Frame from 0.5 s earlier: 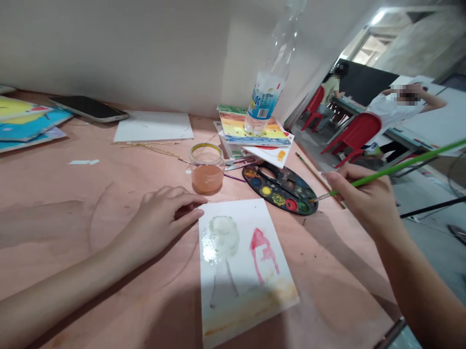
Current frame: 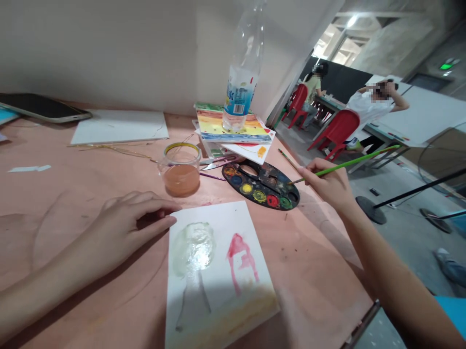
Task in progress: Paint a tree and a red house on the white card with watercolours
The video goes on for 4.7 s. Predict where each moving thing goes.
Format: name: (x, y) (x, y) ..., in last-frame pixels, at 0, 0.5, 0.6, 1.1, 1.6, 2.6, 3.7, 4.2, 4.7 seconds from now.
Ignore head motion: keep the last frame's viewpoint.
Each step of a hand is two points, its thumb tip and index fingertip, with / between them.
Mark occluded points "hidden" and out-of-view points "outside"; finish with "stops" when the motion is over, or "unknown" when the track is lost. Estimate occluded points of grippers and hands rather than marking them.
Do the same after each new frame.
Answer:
green-handled paintbrush: (339, 167) (336, 164) (338, 164) (340, 164) (353, 162) (280, 224) (286, 279) (289, 262) (293, 243)
white card with tree and red house painting: (217, 269) (217, 267) (217, 267) (218, 267) (219, 268) (234, 300) stops
left hand: (179, 215)/(176, 211) (178, 216)/(176, 211) (179, 215)/(176, 211) (179, 214)/(176, 211) (180, 215)/(175, 214) (190, 245)/(190, 241) stops
right hand: (298, 168)/(307, 179) (295, 169)/(301, 177) (296, 168)/(302, 177) (297, 168)/(301, 174) (306, 159)/(309, 168) (240, 240)/(246, 239) (235, 281)/(237, 301) (236, 280)/(241, 298) (233, 277)/(243, 293)

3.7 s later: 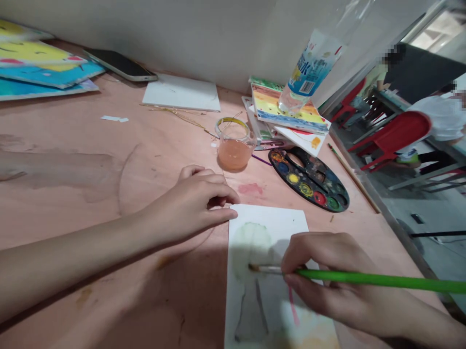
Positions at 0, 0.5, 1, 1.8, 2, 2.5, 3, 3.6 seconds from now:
green-handled paintbrush: (360, 278) (363, 261) (371, 243) (371, 297) (373, 253) (371, 281) (357, 285) (359, 281)
right hand: (288, 261)/(292, 280) (288, 260)/(293, 278) (287, 256)/(295, 274) (298, 282)/(308, 303) (300, 247)/(310, 269) (297, 268)/(303, 290) (283, 255)/(283, 275) (285, 255)/(284, 273)

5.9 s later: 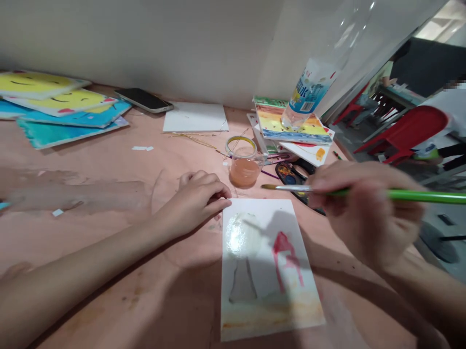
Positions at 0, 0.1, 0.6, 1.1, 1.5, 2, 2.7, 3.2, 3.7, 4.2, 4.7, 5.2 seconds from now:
green-handled paintbrush: hidden (357, 204) (326, 221) (318, 229) (313, 244) (312, 231) (305, 239) (307, 232) (307, 229) (308, 224) (316, 224) (321, 202)

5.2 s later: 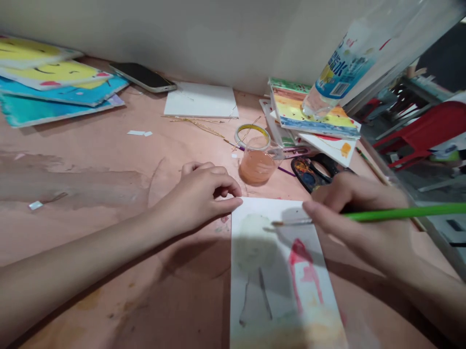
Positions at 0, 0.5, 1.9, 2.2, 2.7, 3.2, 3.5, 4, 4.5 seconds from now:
green-handled paintbrush: (375, 215) outside outside outside outside (449, 216) (401, 241) (390, 268) (380, 294)
white card with tree and red house painting: (278, 270) (270, 262) (274, 255) (276, 256) (277, 258) (284, 276) (283, 280) stops
left hand: (243, 201)/(239, 202) (240, 196)/(229, 195) (246, 195)/(230, 196) (247, 197)/(232, 198) (248, 197)/(233, 198) (250, 205)/(232, 206) (246, 209)/(235, 208) stops
right hand: (303, 207)/(342, 236) outside (396, 179)/(395, 181) (397, 179)/(396, 185) (424, 171)/(411, 172) (388, 204)/(394, 213) (294, 243)/(315, 266) (296, 240)/(312, 263) (291, 274)/(315, 299)

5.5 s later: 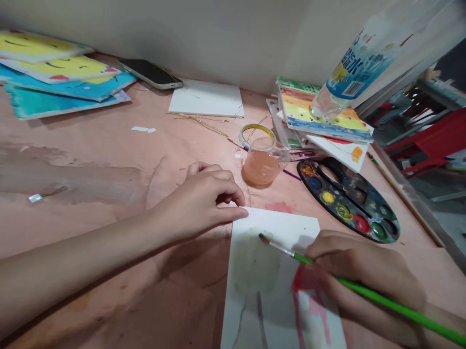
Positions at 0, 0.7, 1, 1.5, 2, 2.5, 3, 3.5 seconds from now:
green-handled paintbrush: (364, 292) (354, 285) (358, 319) (354, 320) (351, 320) (356, 287) (364, 286) (365, 295)
right hand: (310, 268)/(310, 290) (299, 276)/(310, 304) (297, 298)/(319, 328) (303, 291)/(327, 323) (292, 292)/(320, 324) (295, 257)/(309, 289) (289, 251)/(306, 284) (290, 256)/(309, 294)

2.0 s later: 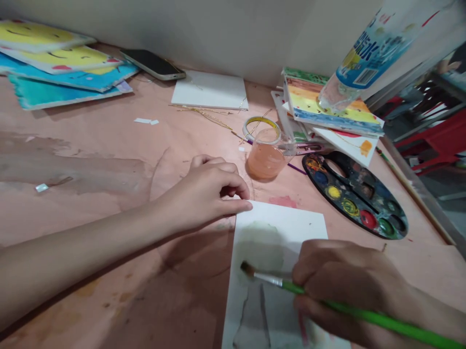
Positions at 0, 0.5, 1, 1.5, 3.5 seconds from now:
green-handled paintbrush: (358, 313) (364, 280) (371, 280) (373, 289) hidden
right hand: (296, 284)/(325, 316) (299, 249)/(313, 281) (294, 244)/(310, 277) (295, 248)/(314, 286) unknown

